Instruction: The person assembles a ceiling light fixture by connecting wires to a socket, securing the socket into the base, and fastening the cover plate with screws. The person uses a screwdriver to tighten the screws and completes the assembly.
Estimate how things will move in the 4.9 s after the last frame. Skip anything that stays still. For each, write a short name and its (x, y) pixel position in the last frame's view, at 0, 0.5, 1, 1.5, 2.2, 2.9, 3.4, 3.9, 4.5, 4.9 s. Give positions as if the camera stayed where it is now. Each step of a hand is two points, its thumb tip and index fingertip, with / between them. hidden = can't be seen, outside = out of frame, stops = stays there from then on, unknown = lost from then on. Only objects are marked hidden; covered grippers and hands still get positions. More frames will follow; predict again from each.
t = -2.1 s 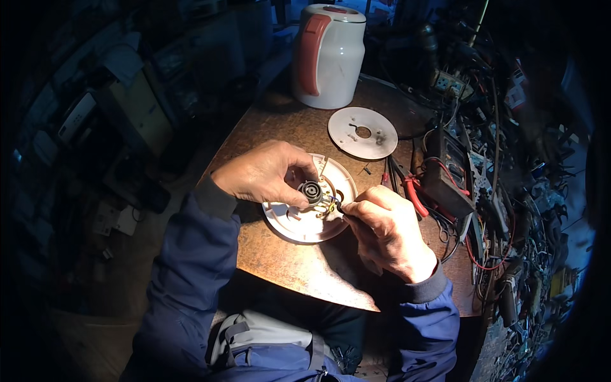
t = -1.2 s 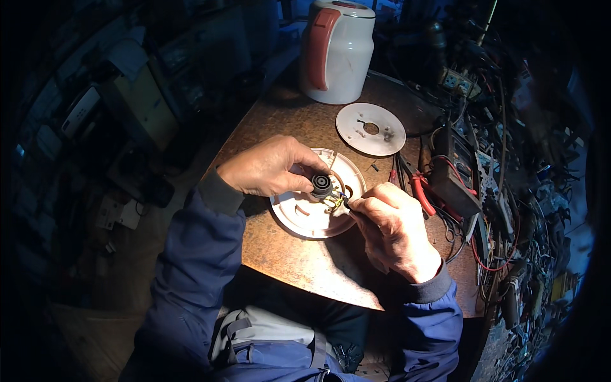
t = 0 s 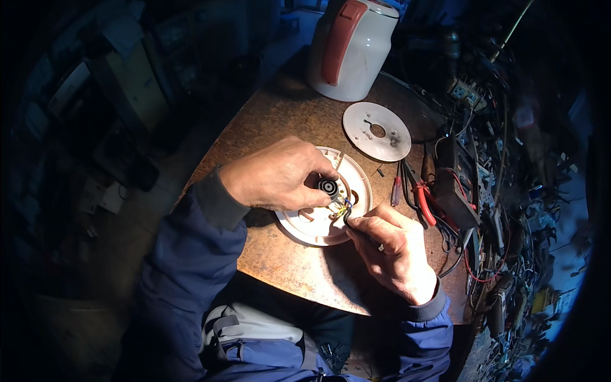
black round socket with power cord: (328, 189) (330, 191) (328, 192) (325, 191) (325, 191) (324, 189) (325, 190) (326, 189) (363, 155) (365, 154)
left hand: (321, 203)/(334, 183) (325, 201)/(331, 183) (325, 193)/(330, 180) (312, 150)/(314, 139) (314, 180)/(314, 159) (312, 210)/(324, 175) (315, 208)/(329, 178) (319, 204)/(330, 177) (310, 185)/(287, 142) (306, 187)/(282, 152)
right hand: (354, 232)/(350, 222) (375, 243)/(377, 233) (372, 242)/(375, 234) (367, 241)/(369, 234) (366, 242)/(369, 233) (365, 241)/(368, 229) (363, 241)/(367, 230) (364, 241)/(367, 231) (399, 208)/(405, 199) (402, 202)/(406, 193)

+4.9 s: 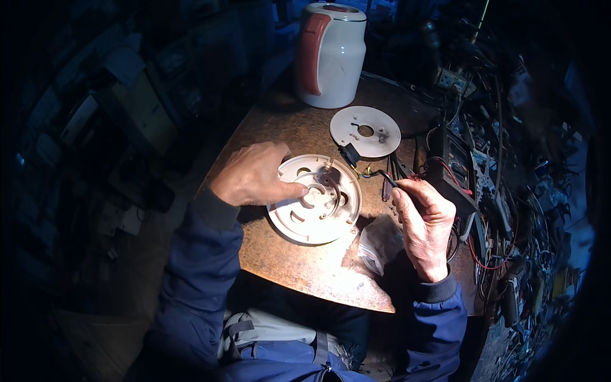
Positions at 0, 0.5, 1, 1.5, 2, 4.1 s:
round white plastic base: (313, 200) (316, 203) (316, 204) (314, 206) (314, 207) (311, 213)
black round socket with power cord: (350, 155) (326, 184) (319, 193) (318, 198) (316, 199) (312, 205)
left hand: (300, 191)/(278, 162) (295, 183)/(292, 153) (305, 206)/(327, 180) (306, 204)/(327, 183) (308, 210)/(325, 184) (300, 219)/(320, 192)
right hand: (391, 195)/(395, 187) (369, 218)/(371, 208) (355, 242)/(352, 231) (351, 251)/(348, 240) (348, 254)/(345, 242) (347, 262)/(342, 243)

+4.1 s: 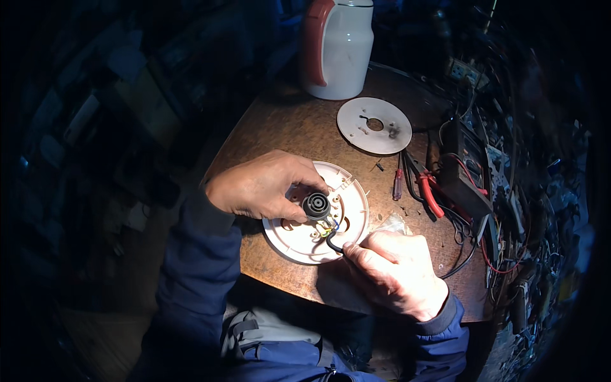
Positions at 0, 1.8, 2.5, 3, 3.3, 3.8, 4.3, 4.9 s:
round white plastic base: (316, 213) (324, 211) (323, 204) (323, 218) (331, 235) stops
black round socket with power cord: (317, 205) (326, 201) (323, 198) (324, 214) (335, 226) (334, 230) (329, 236) (330, 231)
left hand: (304, 220)/(326, 191) (316, 219)/(329, 192) (316, 210)/(322, 182) (311, 221)/(333, 194) (316, 233)/(345, 214) (313, 242)/(344, 223) stops
right hand: (354, 267)/(348, 247) (372, 260)/(382, 260) (393, 262)/(395, 258) (388, 274)/(389, 268) (391, 278)/(392, 269) (382, 234)/(383, 224) (377, 243)/(373, 234) (375, 251)/(373, 240)

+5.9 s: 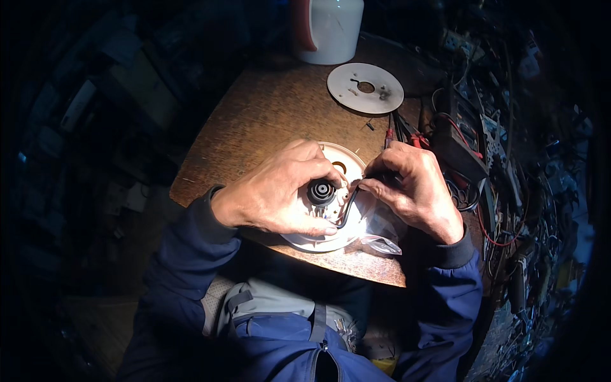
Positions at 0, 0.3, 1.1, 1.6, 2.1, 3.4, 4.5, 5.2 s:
left hand: (325, 232)/(337, 185) (321, 224)/(332, 184) (320, 232)/(341, 175) (305, 223)/(338, 174) (307, 220)/(336, 179) (320, 221)/(339, 177) (309, 220)/(342, 184) (312, 210)/(340, 180)

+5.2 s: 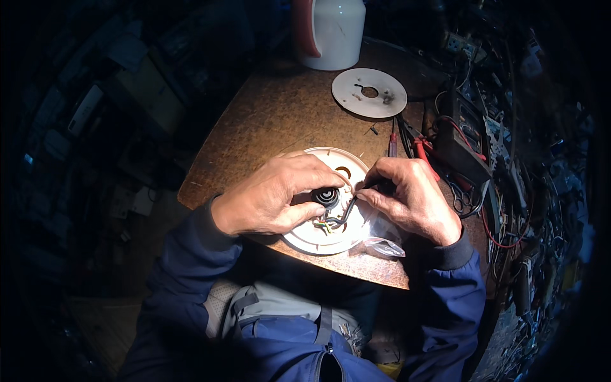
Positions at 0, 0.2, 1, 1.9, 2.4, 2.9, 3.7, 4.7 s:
left hand: (317, 213)/(344, 184) (317, 219)/(341, 186) (330, 218)/(337, 187) (337, 222)/(340, 178) (335, 222)/(340, 183) (335, 220)/(339, 180) stops
right hand: (363, 195)/(372, 187) (362, 191)/(376, 185) (363, 197)/(372, 189) (374, 204)/(370, 194) (364, 209)/(376, 196) (361, 199)/(363, 190) (353, 202)/(346, 186) (378, 218)/(362, 196)

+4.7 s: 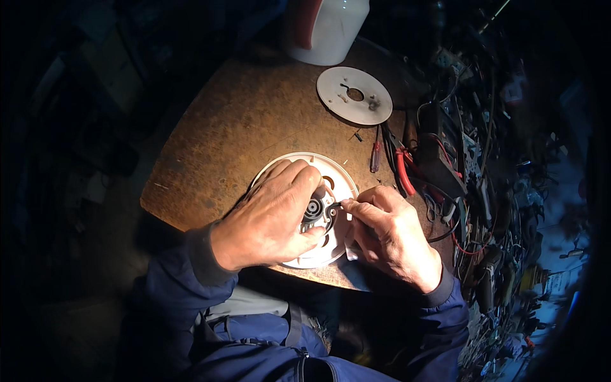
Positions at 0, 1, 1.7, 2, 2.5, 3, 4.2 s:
small clear plastic bag: (355, 246) (355, 246) (355, 246) (369, 237) (486, 229) (441, 248) (441, 248)
left hand: (316, 224)/(318, 190) (313, 230)/(334, 205) (312, 221)/(330, 200) (312, 220)/(328, 198) (317, 221)/(332, 199) (302, 210)/(327, 192) (308, 220)/(332, 198)
right hand: (358, 227)/(346, 206) (375, 214)/(372, 207) (380, 226)/(388, 216) (373, 236)/(375, 232) (496, 231)/(494, 227) (327, 245)/(326, 222) (324, 241)/(323, 230)

